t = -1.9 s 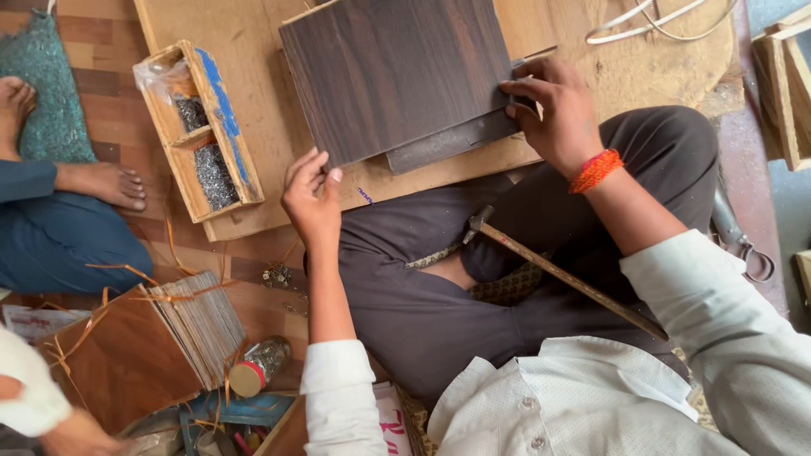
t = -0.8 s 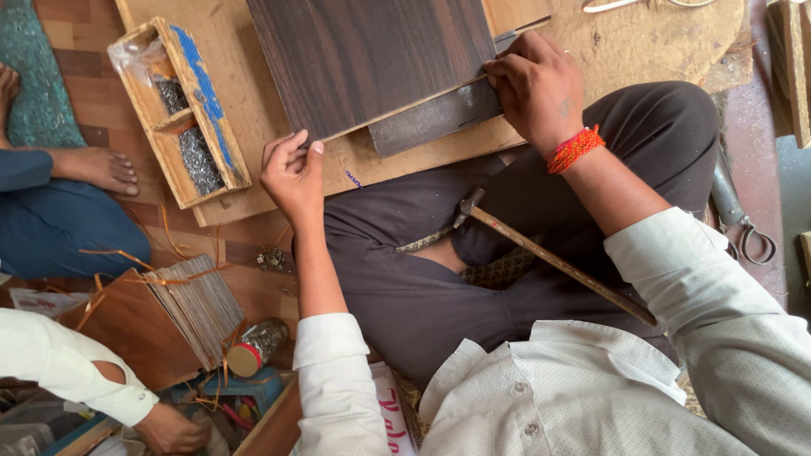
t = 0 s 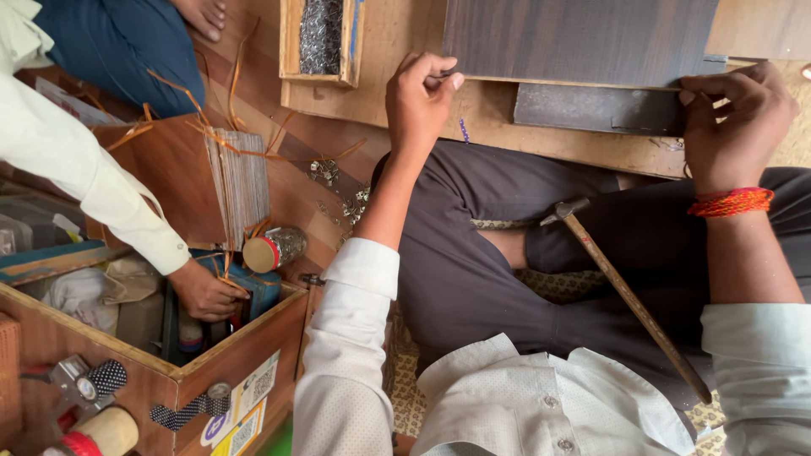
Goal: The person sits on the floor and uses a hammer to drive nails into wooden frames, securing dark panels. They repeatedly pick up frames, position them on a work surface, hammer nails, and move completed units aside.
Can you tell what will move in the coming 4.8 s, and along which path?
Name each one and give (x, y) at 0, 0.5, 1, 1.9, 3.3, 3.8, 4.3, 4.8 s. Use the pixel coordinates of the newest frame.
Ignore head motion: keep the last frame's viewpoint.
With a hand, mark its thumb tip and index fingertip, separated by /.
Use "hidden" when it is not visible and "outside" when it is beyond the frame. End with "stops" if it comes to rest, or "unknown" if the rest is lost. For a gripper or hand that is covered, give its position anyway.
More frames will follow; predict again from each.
dark wood-grain panel on frame: (577, 38) (575, 29) (573, 29) (575, 37) (536, 43) (547, 41) stops
wooden-handled hammer: (627, 299) (627, 299) (627, 299) (627, 299) (627, 299) (599, 294) (761, 217) (751, 222)
left hand: (460, 75)/(451, 62) (334, 11)/outside (322, 41)/(334, 13) (327, 62)/(331, 46) (658, 73)/(674, 69) (682, 79)/(683, 72) (686, 95)/(691, 72) (672, 78)/(669, 65)
right hand: (707, 108)/(686, 88) (698, 97)/(681, 87) (702, 105)/(679, 90) (708, 105)/(685, 93) (701, 108)/(687, 102) (619, 329)/(628, 266) (747, 278)/(795, 244) (742, 283)/(790, 252)

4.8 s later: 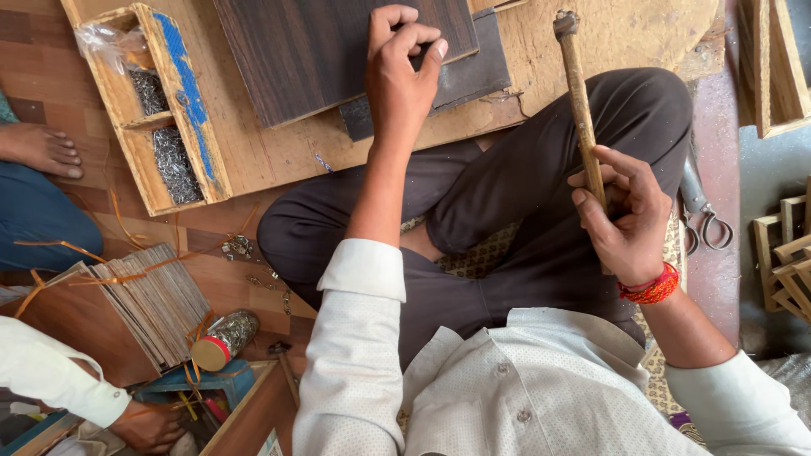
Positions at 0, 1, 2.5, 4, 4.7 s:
wooden-handled hammer: (584, 127) (547, 121) (523, 118) (450, 121) (442, 107)
left hand: (442, 43)/(431, 34) (453, 47)/(441, 44) (432, 69)/(421, 26) (332, 98)/(319, 78) (191, 125)/(166, 112)
right hand: (580, 191)/(597, 149) (569, 196)/(579, 148) (557, 195)/(547, 156) (476, 196)/(458, 155) (463, 187)/(446, 147)

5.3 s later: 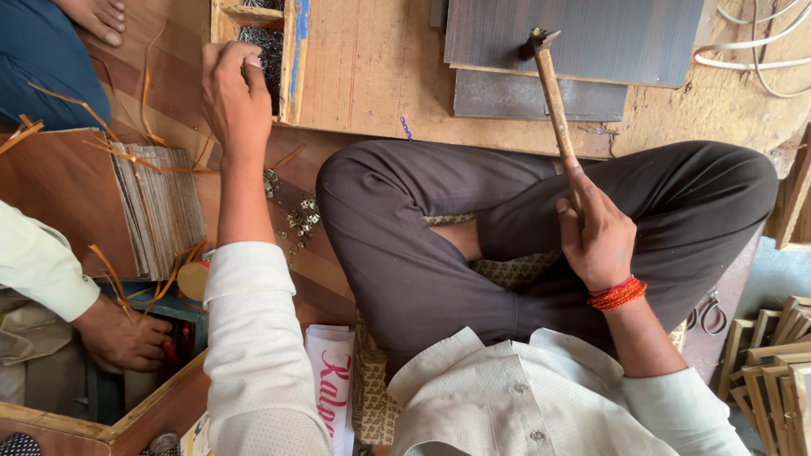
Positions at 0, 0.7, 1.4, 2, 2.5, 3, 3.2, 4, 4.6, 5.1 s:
wooden-handled hammer: (559, 120) (561, 126) (553, 120) (565, 107) (527, 128) (557, 122) (532, 131) (662, 140) (645, 146) (636, 141)
left hand: (253, 62)/(255, 56) (283, 46)/(282, 35) (481, 61)/(473, 58) (470, 56)/(469, 57) (450, 59)/(463, 31) (450, 59)/(459, 31) (448, 66)/(460, 35) (263, 66)/(258, 63) (565, 61)/(570, 53) (579, 74)/(572, 65)
right hand: (567, 202)/(572, 157) (568, 203)/(575, 160) (570, 198)/(573, 158) (573, 200)/(584, 161) (566, 196)/(563, 159) (567, 198)/(567, 162) (566, 203)/(559, 157) (648, 220)/(671, 173) (644, 225)/(657, 178) (645, 224)/(660, 179)

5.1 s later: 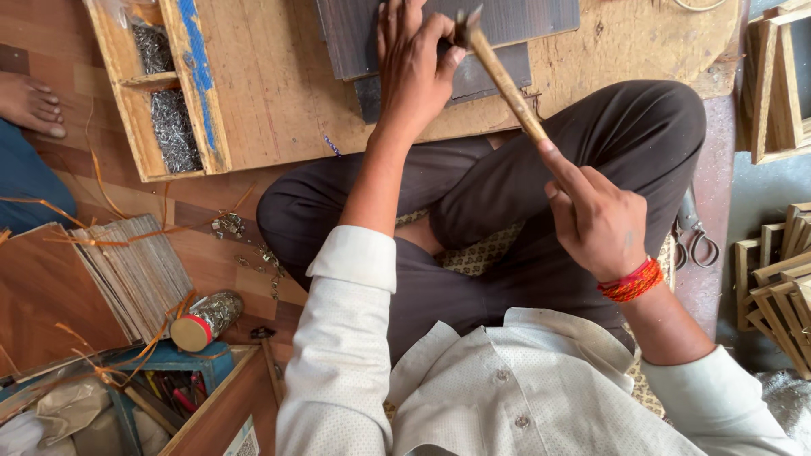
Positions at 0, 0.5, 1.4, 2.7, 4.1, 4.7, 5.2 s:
dark wood-grain panel on frame: (450, 25) (450, 25) (450, 25) outside (457, 30) stops
wooden-handled hammer: (520, 108) (573, 100) (510, 195) (492, 271) (477, 170) (447, 118) (424, 104)
left hand: (463, 47)/(452, 41) (448, 48)/(447, 18) (419, 50)/outside (290, 59)/(285, 37) (195, 102)/(185, 107) (362, 53)/(349, 52) (369, 61)/(360, 56)
right hand: (556, 187)/(552, 141) (567, 184)/(575, 144) (534, 258)/(531, 214) (565, 90)/(576, 44) (497, 236)/(492, 193) (478, 181)/(464, 141) (463, 176)/(453, 139)

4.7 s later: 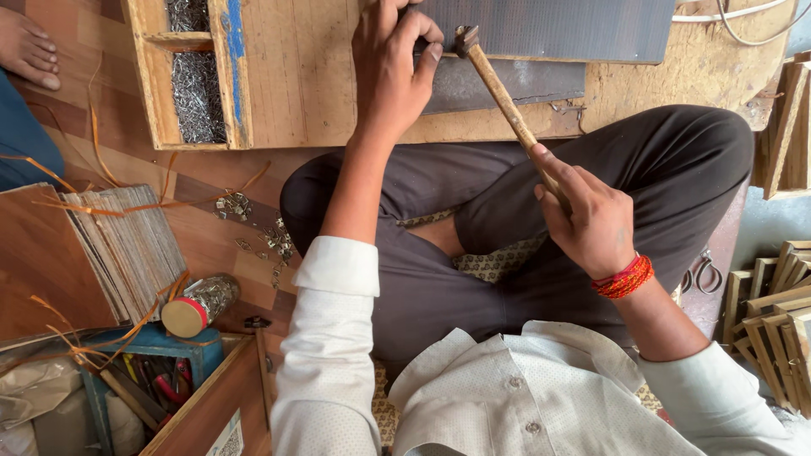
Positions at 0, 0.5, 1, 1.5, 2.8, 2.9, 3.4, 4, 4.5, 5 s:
dark wood-grain panel on frame: (542, 28) (542, 28) (542, 28) (542, 28) (512, 18) (509, 19) (508, 32) (463, 24) (456, 19) (472, 30)
wooden-handled hammer: (516, 120) (505, 102) (509, 101) (522, 169) (547, 282) (547, 282) (547, 282) (547, 282) (547, 282) (536, 266)
left hand: (437, 41)/(426, 38) (437, 50)/(430, 44) (412, 46)/(413, 22) (408, 47)/(410, 23) (405, 41)/(393, 15) (370, 53)/(357, 24) (208, 107)/(200, 92) (203, 83)/(193, 82) (512, 36)/(512, 30) (540, 39)/(532, 28)
right hand: (541, 190)/(538, 147) (537, 183)/(539, 143) (542, 181)/(548, 142) (543, 244)/(543, 195) (479, 172)/(483, 116) (487, 157)/(484, 108) (578, 83)/(586, 51) (538, 79)/(539, 50) (536, 76)/(536, 51) (537, 296)/(531, 233)

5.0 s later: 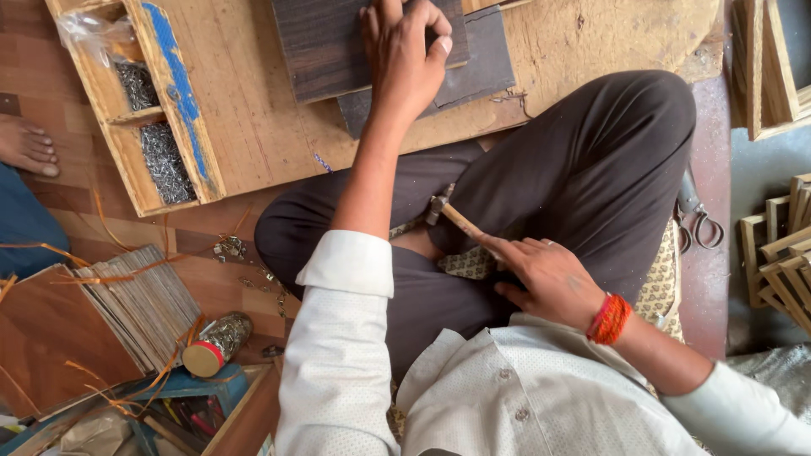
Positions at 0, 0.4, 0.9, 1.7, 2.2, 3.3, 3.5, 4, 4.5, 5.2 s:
dark wood-grain panel on frame: (365, 42) (365, 42) (365, 42) (365, 42) (365, 42) (365, 42) (386, 67) (425, 52) (404, 33) (404, 33)
wooden-handled hammer: (501, 253) (574, 93) (537, 101) (523, 109) (513, 114) (503, 275) stops
small metal hanger clip: hidden hidden hidden hidden hidden (203, 261) (212, 250) (216, 256) (346, 216) hidden
left hand: (450, 37)/(438, 29) (467, 40)/(452, 34) (468, 40)/(453, 37) (441, 48)/outside (441, 44)/outside (208, 251)/(198, 253) (229, 253)/(216, 249) (240, 257)/(234, 253) (335, 234)/(327, 236) (391, 154)/(359, 128)
right hand: (500, 284)/(482, 224) (576, 181)/(590, 118) (561, 174)/(565, 120) (542, 183)/(548, 146) (530, 188)/(534, 141) (449, 101)/(450, 76) (455, 74)/(466, 50) (530, 41)/(536, 15) (443, 207)/(438, 185) (527, 93)/(535, 94)

